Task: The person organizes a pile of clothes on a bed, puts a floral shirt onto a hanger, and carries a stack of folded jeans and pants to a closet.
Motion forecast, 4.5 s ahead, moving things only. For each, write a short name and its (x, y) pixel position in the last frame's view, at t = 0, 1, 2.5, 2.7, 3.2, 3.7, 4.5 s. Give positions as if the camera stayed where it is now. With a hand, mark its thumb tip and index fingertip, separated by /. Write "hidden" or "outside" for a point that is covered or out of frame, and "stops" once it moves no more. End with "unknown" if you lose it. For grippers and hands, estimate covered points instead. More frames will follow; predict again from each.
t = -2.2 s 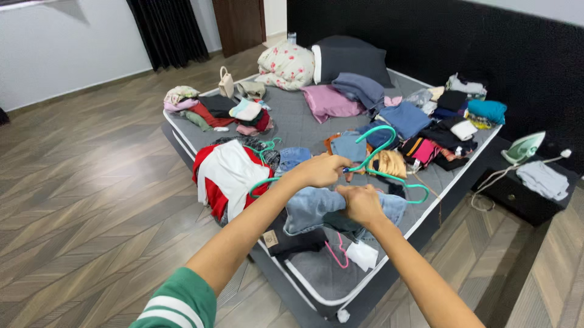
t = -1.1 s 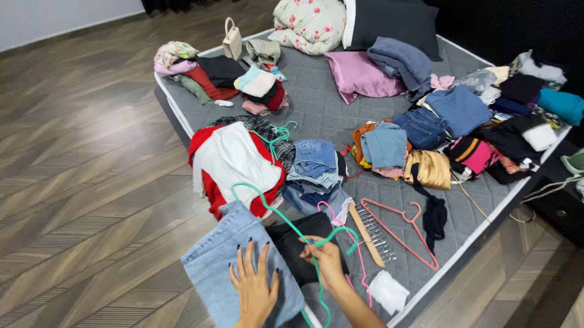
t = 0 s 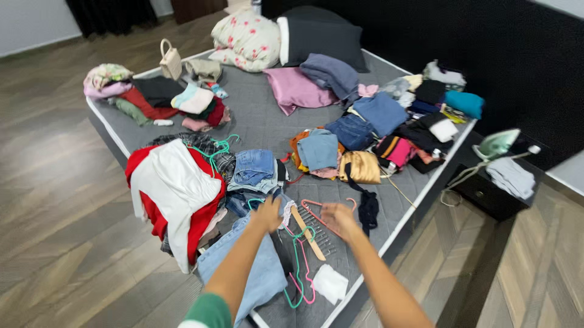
left hand: (281, 220)/(278, 199) (446, 176)/(451, 169) (382, 118)/(380, 114) (380, 124)/(375, 119) (387, 125)/(377, 113) (386, 127)/(376, 117) (384, 100)/(375, 105)
right hand: (325, 210)/(323, 205) (553, 199)/(542, 190) (429, 95)/(424, 87) (420, 93)/(412, 87) (400, 100)/(383, 96) (397, 88)/(387, 83) (400, 89)/(393, 92)

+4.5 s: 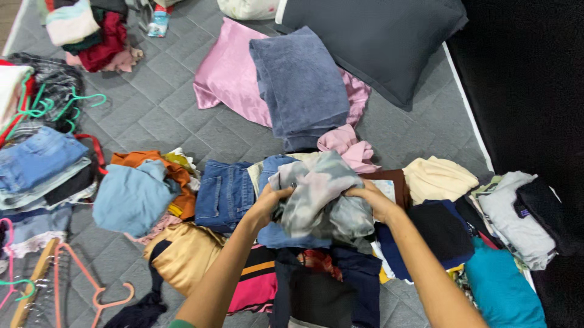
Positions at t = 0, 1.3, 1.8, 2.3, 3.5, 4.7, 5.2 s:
dark floral shirt: (319, 196) outside outside outside outside outside outside
right hand: (347, 193)/(340, 184) (177, 308)/(197, 270) outside unknown

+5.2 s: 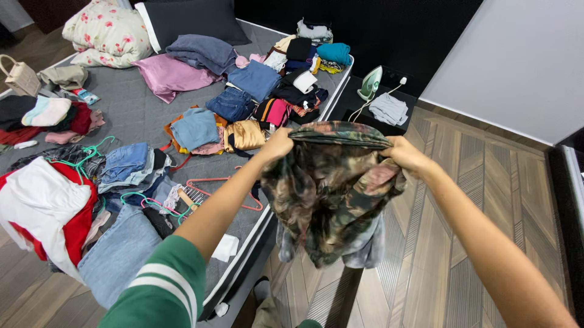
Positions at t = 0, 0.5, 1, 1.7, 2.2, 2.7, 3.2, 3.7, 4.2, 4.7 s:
dark floral shirt: (330, 190) (332, 197) (319, 200) (342, 195) (331, 192) (329, 189) (324, 190) (315, 205) (309, 202) (305, 196)
left hand: (292, 142)/(298, 138) (302, 174)/(301, 174) (306, 155)/(315, 148) (336, 143)/(337, 141) (329, 172)/(331, 160) (331, 156)/(330, 145) (327, 143)/(319, 142) (346, 149)/(346, 140) (287, 137)/(288, 132) (320, 159)/(319, 143)
right hand: (377, 153)/(371, 148) (388, 159)/(383, 152) (360, 158)/(350, 160) (353, 156)/(353, 135) (361, 160)/(359, 136) (362, 145)/(355, 140) (365, 151)/(356, 140) (331, 166)/(328, 157) (332, 178)/(334, 180) (328, 167)/(342, 144)

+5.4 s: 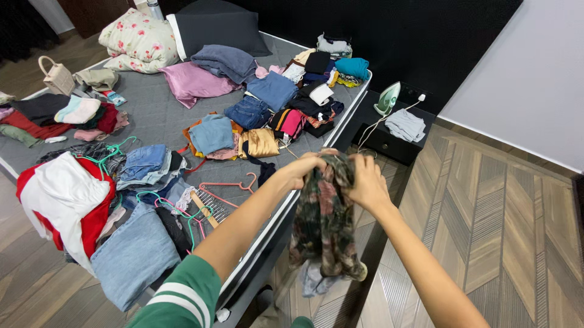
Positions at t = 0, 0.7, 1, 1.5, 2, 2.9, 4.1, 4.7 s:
dark floral shirt: (326, 217) (330, 217) (323, 228) (330, 237) (334, 263) (321, 201) (317, 213) (324, 198)
left hand: (324, 171)/(336, 160) (342, 181)/(355, 161) (331, 180)/(337, 168) (372, 215)/(376, 196) (313, 214)/(318, 209) (328, 159)/(324, 156) (343, 156)/(348, 154) (304, 178)/(307, 176)
right hand: (347, 190)/(352, 158) (331, 196)/(329, 192) (329, 214)/(323, 214) (359, 202)/(351, 197) (335, 242)/(329, 238) (375, 171)/(371, 152) (347, 177)/(339, 172) (423, 119)/(426, 127)

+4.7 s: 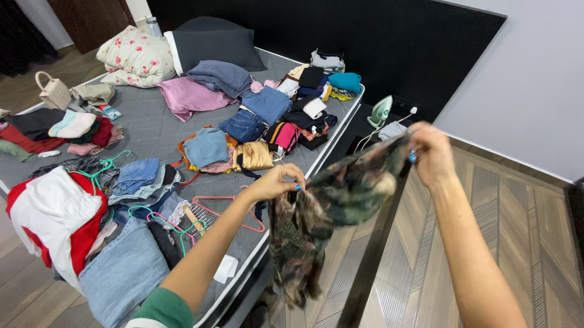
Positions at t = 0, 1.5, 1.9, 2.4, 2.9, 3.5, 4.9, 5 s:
dark floral shirt: (319, 210) (320, 222) (325, 214) (310, 216) (311, 214) (314, 207) (322, 240) (321, 246)
left hand: (300, 190)/(303, 189) (323, 185)/(320, 172) (319, 169)/(315, 168) (305, 161)/(314, 154) (302, 173)/(308, 165) (298, 178)/(294, 174) (326, 185)/(333, 184) (321, 193)/(331, 185)
right hand: (412, 132)/(416, 139) (347, 158)/(348, 151) (355, 166)/(354, 151) (368, 146)/(357, 140) (345, 137)/(348, 148) (345, 139)/(337, 140) (322, 218)/(322, 218) (319, 224)/(319, 223)

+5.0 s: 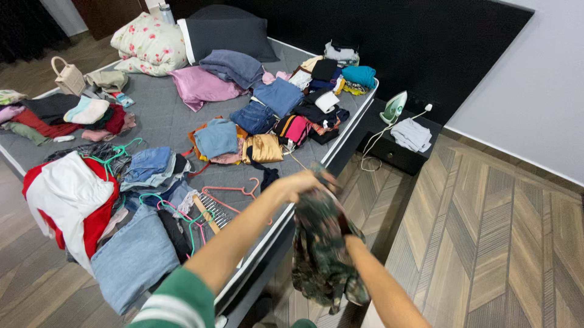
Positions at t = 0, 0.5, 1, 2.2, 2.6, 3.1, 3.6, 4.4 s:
dark floral shirt: (326, 246) (332, 247) (299, 198) (320, 209) (303, 236) (307, 235) (317, 233) (292, 228)
left hand: (329, 193)/(339, 185) (341, 195)/(349, 197) (257, 195)/(263, 188) (298, 141)/(298, 150) (342, 162)/(344, 161) (314, 170)/(317, 168) (323, 172)/(325, 175) (321, 178)/(327, 178)
right hand: (325, 223)/(325, 222) (321, 235)/(322, 232) (395, 112)/(388, 120) (380, 159)/(376, 140) (326, 198)/(320, 194) (346, 185)/(339, 195) (337, 218)/(335, 210) (338, 198)/(337, 171)

